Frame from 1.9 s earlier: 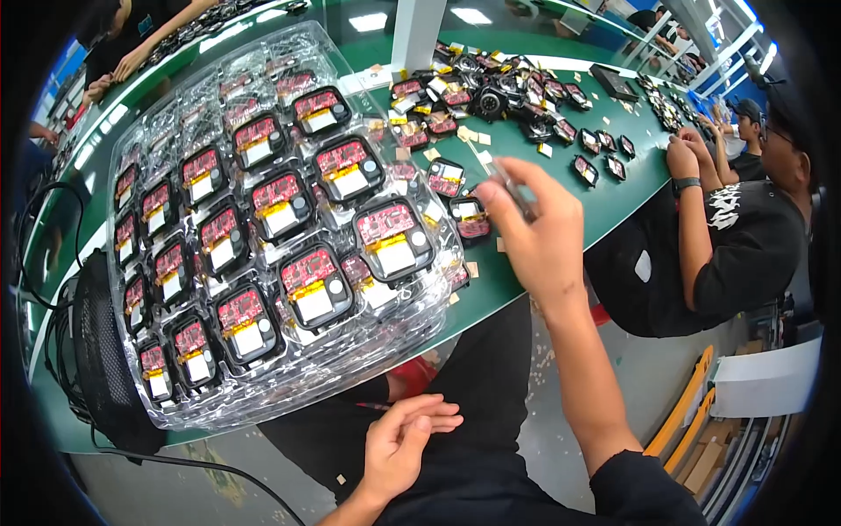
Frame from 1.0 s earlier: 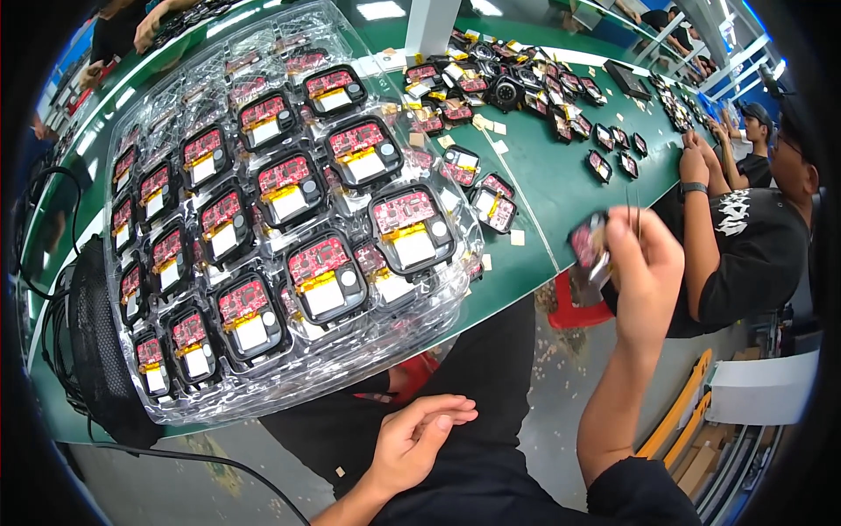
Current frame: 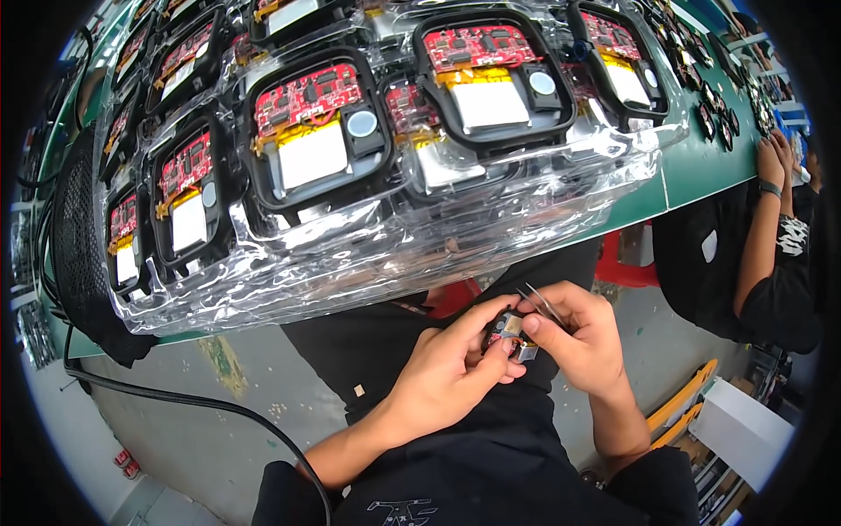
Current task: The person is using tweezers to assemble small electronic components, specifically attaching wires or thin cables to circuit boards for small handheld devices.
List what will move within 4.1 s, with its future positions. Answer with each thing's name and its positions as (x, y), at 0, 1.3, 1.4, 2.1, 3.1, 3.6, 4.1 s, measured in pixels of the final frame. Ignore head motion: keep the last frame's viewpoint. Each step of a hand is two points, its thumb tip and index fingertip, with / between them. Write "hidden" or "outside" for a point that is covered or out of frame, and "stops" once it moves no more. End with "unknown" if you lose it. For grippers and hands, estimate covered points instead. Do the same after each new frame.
metal tweezers: (545, 308) (512, 330) (512, 327) (521, 340) (542, 320) (522, 332) (525, 333)
black watch case with red circuit board and battery: (511, 337) (483, 341) (483, 340) (485, 341) (466, 328) (466, 319) (466, 321)
left hand: (502, 346)/(511, 301) (480, 349)/(493, 299) (480, 349)/(493, 299) (478, 349)/(493, 300) (467, 328)/(472, 296) (467, 326)/(471, 289) (477, 339)/(472, 289)
right hand: (523, 324)/(520, 307) (549, 340)/(538, 324) (549, 336)/(539, 319) (557, 341)/(552, 331) (503, 327)/(497, 309) (510, 328)/(491, 312) (505, 330)/(486, 312)

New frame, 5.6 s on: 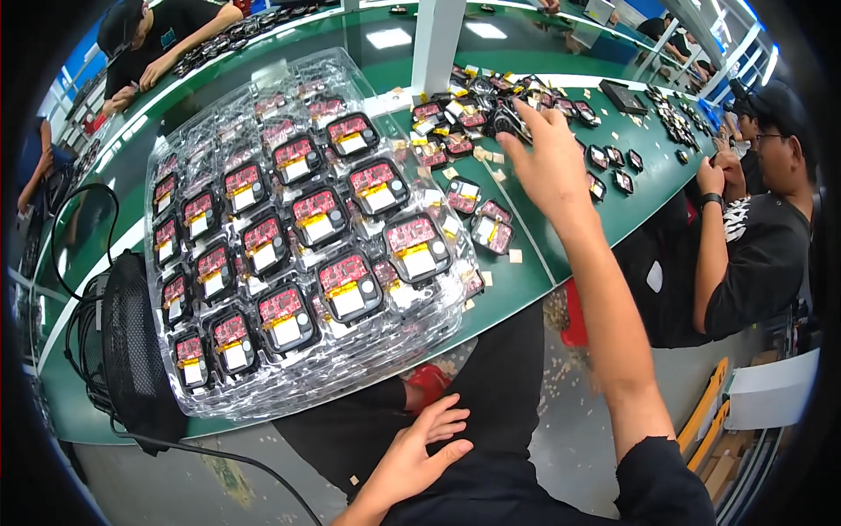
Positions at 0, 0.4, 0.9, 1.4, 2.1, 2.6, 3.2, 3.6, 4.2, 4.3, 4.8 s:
metal tweezers: hidden hidden (564, 346) (510, 455) (505, 460) (486, 453) (460, 395) (457, 400) stops
black watch case with red circuit board and battery: hidden (531, 145) (520, 291) (468, 433) (464, 437) (462, 433) (430, 405) (425, 409) stops
left hand: (468, 446)/(453, 397) (456, 433)/(449, 392) (454, 432)/(450, 397) (449, 433)/(460, 402) (452, 448)/(457, 416) (448, 443)/(450, 412) (434, 417)/(423, 389) (427, 416)/(419, 392) stops
right hand: (512, 135)/(522, 109) (547, 165)/(541, 155) (543, 299)/(536, 300) (486, 424)/(482, 425) (480, 429)/(478, 431) (483, 424)/(469, 421) (485, 403)/(478, 383) (480, 409)/(473, 391) stops

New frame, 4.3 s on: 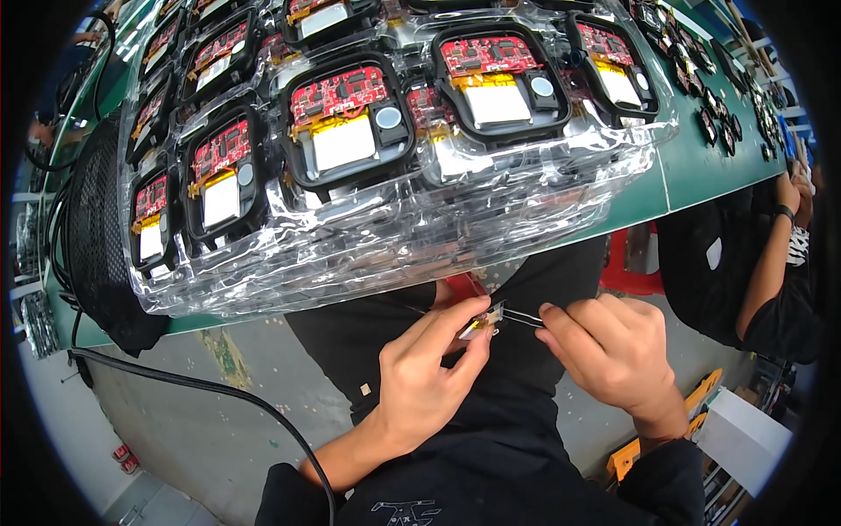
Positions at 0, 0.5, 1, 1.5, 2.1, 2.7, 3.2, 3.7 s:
metal tweezers: (526, 318) (521, 315) (519, 329) (535, 287) (507, 308) (525, 308) (523, 318) (520, 318)
left hand: (483, 331)/(481, 297) (482, 329)/(476, 295) (472, 324)/(468, 290) (469, 326)/(466, 286) (471, 331)/(472, 285) (476, 327)/(477, 294) (474, 323)/(466, 303) (474, 321)/(468, 301)
right hand: (547, 334)/(553, 312) (544, 332)/(550, 311) (540, 333)/(544, 317) (520, 310)/(529, 279) (485, 331)/(487, 304) (507, 319)/(507, 300) (509, 324)/(504, 305) (504, 319)/(500, 304)

